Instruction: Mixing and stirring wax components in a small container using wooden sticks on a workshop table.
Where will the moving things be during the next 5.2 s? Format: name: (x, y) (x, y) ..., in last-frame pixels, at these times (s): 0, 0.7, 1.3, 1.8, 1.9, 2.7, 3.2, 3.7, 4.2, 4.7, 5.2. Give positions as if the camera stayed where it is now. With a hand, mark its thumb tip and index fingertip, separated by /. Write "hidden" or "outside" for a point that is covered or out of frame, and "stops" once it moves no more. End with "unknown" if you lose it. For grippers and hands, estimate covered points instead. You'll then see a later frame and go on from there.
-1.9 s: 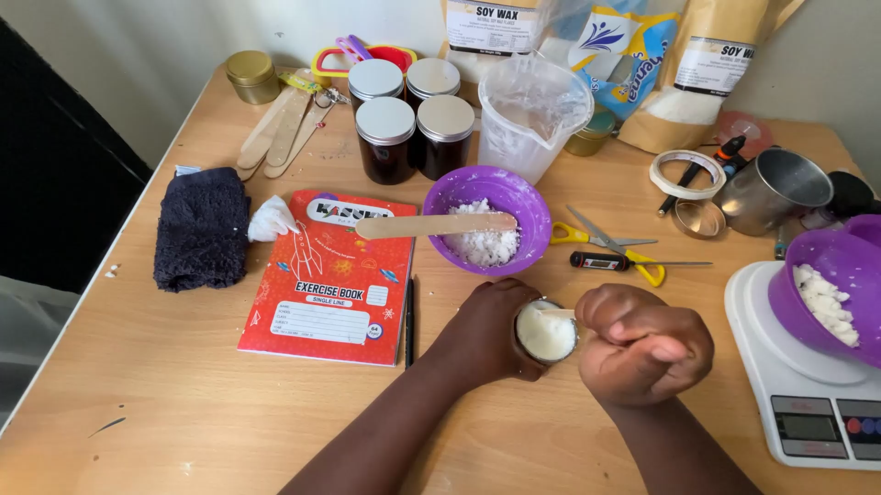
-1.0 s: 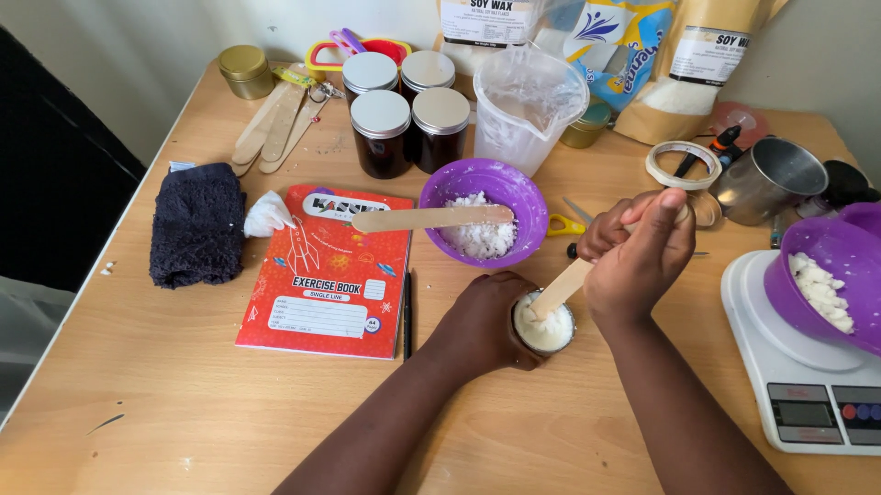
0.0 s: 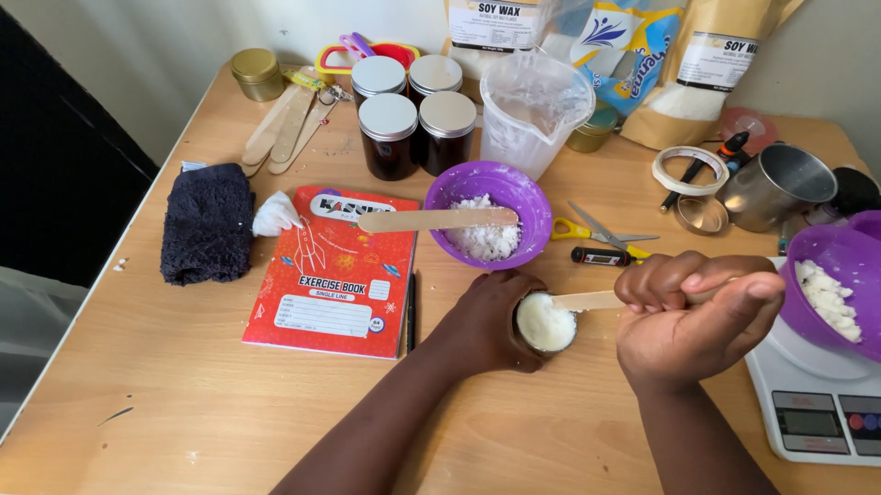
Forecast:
pale wooden stirring stick: (640, 297) (602, 298) (603, 264) (634, 280) (642, 288) (591, 299) (614, 266) (605, 259) (638, 293) (594, 302) (610, 274)
left hand: (540, 368)/(547, 298) (538, 368)/(544, 302) (533, 366)/(544, 301) (542, 384)/(539, 276) (535, 356)/(542, 279) (542, 365)/(541, 296) (534, 360)/(539, 295) (540, 368)/(541, 295) (541, 371)/(543, 289) (534, 360)/(542, 297) (531, 360)/(540, 298)
right hand: (774, 292)/(702, 287) (688, 294)/(636, 298) (688, 197)/(638, 220) (756, 241)/(690, 257) (762, 259)/(697, 270) (668, 299)/(619, 297) (702, 223)/(647, 237) (684, 183)/(645, 214) (751, 277)/(688, 276) (669, 310)/(620, 304) (693, 230)/(639, 242)

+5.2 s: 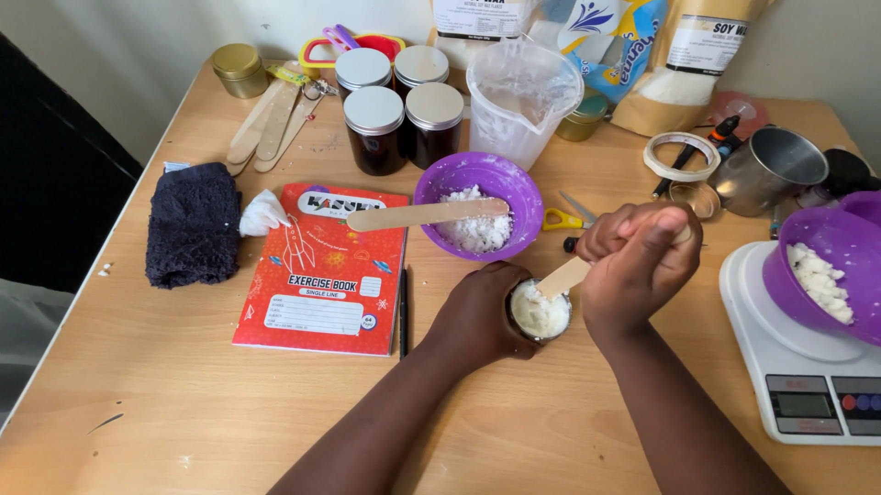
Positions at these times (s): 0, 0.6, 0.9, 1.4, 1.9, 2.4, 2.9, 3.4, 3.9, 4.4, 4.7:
pale wooden stirring stick: (599, 263) (607, 277) (623, 284) (583, 294) (600, 247) (618, 285) (661, 284) (663, 284) (602, 289) (598, 248) (605, 236)
left hand: (524, 352)/(531, 290) (545, 360)/(527, 281) (543, 360)/(525, 284) (537, 355)/(534, 289) (536, 356)/(533, 288) (542, 347)/(543, 278) (542, 343)/(536, 268) (542, 344)/(535, 266) (546, 351)/(543, 277) stops
right hand: (681, 216)/(628, 230) (704, 229)/(643, 252) (728, 271)/(668, 269) (663, 297)/(615, 295) (687, 176)/(637, 202) (723, 258)/(663, 273) (811, 283)/(734, 272) (816, 285)/(735, 274) (681, 305)/(634, 296) (677, 194)/(628, 216) (687, 162)/(641, 193)

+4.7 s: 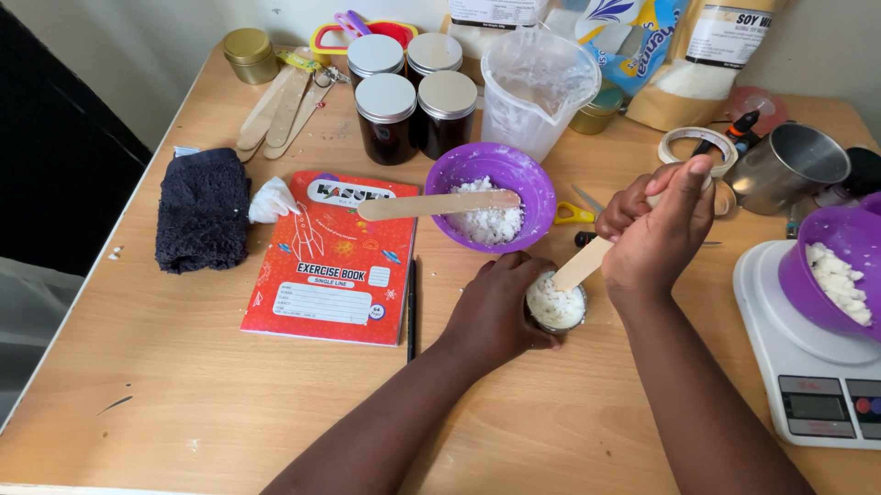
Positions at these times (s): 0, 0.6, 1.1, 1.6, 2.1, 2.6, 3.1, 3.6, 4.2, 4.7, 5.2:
small jar of white wax: (555, 302) (549, 260) (502, 198) (500, 190) (498, 189) (494, 183) (494, 181) (488, 176) (486, 163) (541, 327) (541, 325)
pale wooden stirring stick: (619, 232) (703, 261) (623, 221) (572, 239) (608, 212) (613, 219) (562, 254) (564, 262) (620, 229) (614, 221) (597, 218)
left hand: (551, 348)/(555, 271) (548, 294)/(540, 217) (473, 218)/(501, 154) (469, 199)/(506, 159) (489, 191)/(516, 161) (481, 188)/(510, 159) (482, 188)/(507, 160) (466, 180)/(496, 151) (522, 195)/(459, 138) (522, 373)/(545, 300) (442, 196)/(417, 240)
right hand: (708, 158)/(658, 189) (770, 249)/(698, 264) (669, 214)/(637, 222) (576, 249)/(580, 257) (659, 200)/(616, 210) (660, 214)/(627, 219) (564, 265)/(576, 241) (563, 284)/(571, 260) (651, 226)/(650, 220) (656, 212)/(654, 206) (627, 213)/(625, 210)

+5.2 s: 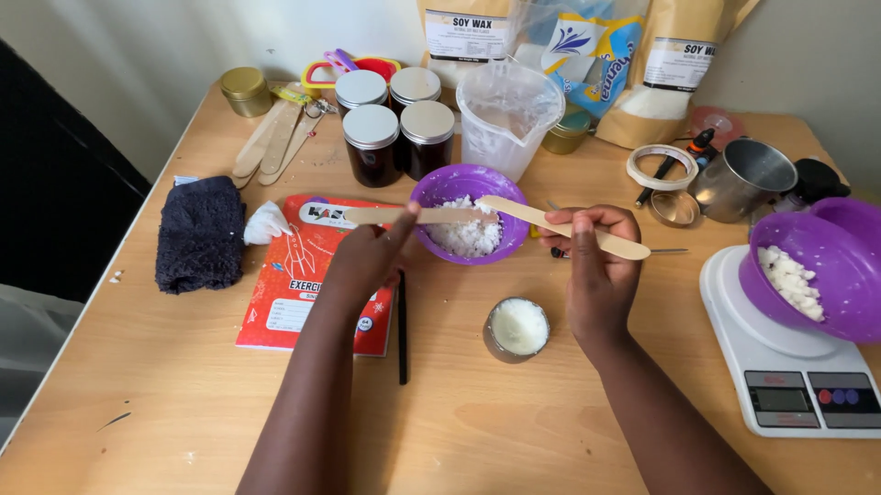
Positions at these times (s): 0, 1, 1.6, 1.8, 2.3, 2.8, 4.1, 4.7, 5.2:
pale wooden stirring stick: (563, 227) (549, 217) (536, 220) (531, 219) (532, 221) (545, 227) (505, 257) (537, 230) (512, 249)
darker wooden stirring stick: (420, 216) (432, 211) (439, 208) (444, 208) (448, 208) (435, 207) (422, 207) (414, 206) (416, 204)
left hand: (422, 211)/(403, 254) (399, 200)/(413, 195) (404, 200)/(415, 199) (411, 198)/(423, 194) (424, 200)/(432, 193) (402, 200)/(412, 195) (397, 199)/(400, 220) (384, 202)/(389, 221) (385, 201)/(389, 222)
right hand: (588, 220)/(588, 218) (570, 211)/(552, 213) (553, 218)/(541, 219) (551, 217)/(536, 217) (554, 215)/(532, 223) (561, 217)/(540, 229) (512, 271)/(501, 261) (545, 227)/(530, 221) (520, 257)/(500, 252)

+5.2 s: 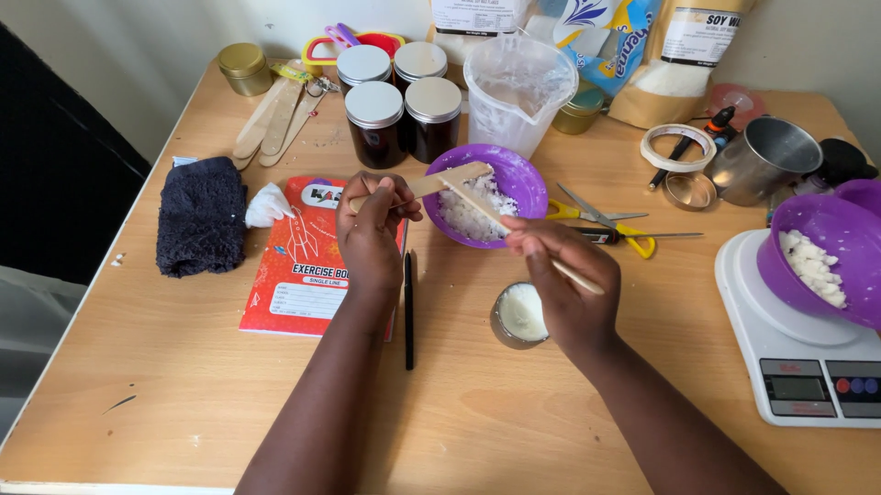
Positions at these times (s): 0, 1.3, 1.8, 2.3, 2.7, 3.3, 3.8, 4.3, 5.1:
pale wooden stirring stick: (522, 235) (508, 239) (557, 211) (567, 216) (556, 225) (502, 240) (532, 224) (508, 238) (503, 245)
left hand: (389, 184)/(393, 206) (356, 169)/(385, 189) (332, 174)/(370, 189) (339, 184)/(381, 186) (327, 192)/(362, 186) (348, 202)/(384, 195) (333, 200)/(371, 193) (326, 198)/(362, 190) (340, 203)/(376, 195)
right hand: (529, 244)/(509, 238) (515, 258)/(502, 248) (568, 213)/(552, 209) (572, 214)/(558, 208) (556, 224)/(545, 221) (501, 260)/(488, 249) (537, 233)/(519, 227) (506, 261)/(494, 251) (505, 265)/(491, 255)

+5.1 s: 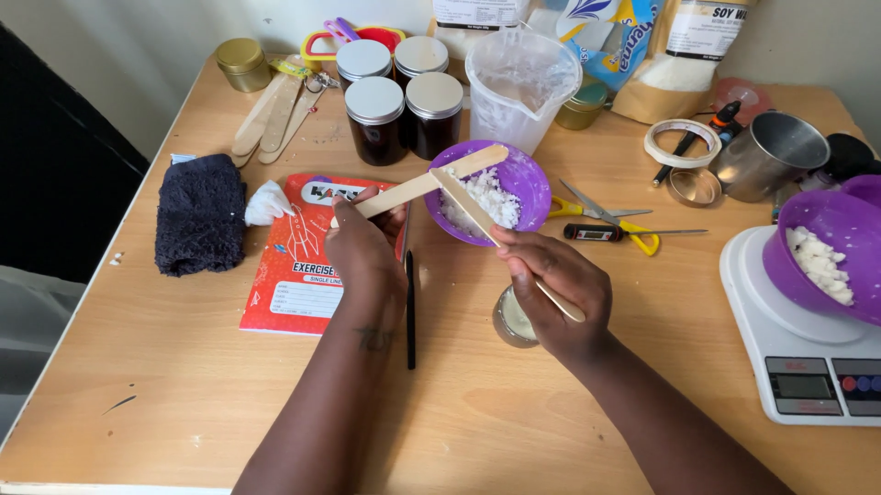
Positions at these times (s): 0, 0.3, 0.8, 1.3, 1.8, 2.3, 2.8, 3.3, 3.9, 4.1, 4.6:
pale wooden stirring stick: (507, 243) (527, 227) (579, 199) (575, 210) (576, 209) (595, 211) (563, 200) (579, 211) (617, 207) (632, 208) (608, 250)
darker wooden stirring stick: (420, 187) (410, 187) (449, 198) (444, 203) (440, 198) (419, 189) (450, 199) (426, 191) (436, 193) stops
left hand: (340, 201)/(377, 193) (330, 196)/(367, 189) (375, 169)/(419, 182) (368, 172)/(410, 183) (372, 172)/(411, 185) (348, 170)/(388, 179) (385, 172)/(421, 188) (361, 170)/(397, 181) (416, 181)/(361, 191) (380, 181)/(321, 186) (495, 345)/(510, 290)
right hand: (509, 264)/(495, 254) (528, 242)/(511, 237) (609, 205)/(609, 198) (604, 213)/(603, 206) (604, 214)/(605, 205) (626, 211)/(629, 203) (623, 186)/(587, 205) (618, 195)/(581, 212) (688, 196)/(640, 203) (718, 199)/(686, 183) (673, 216)/(611, 209)

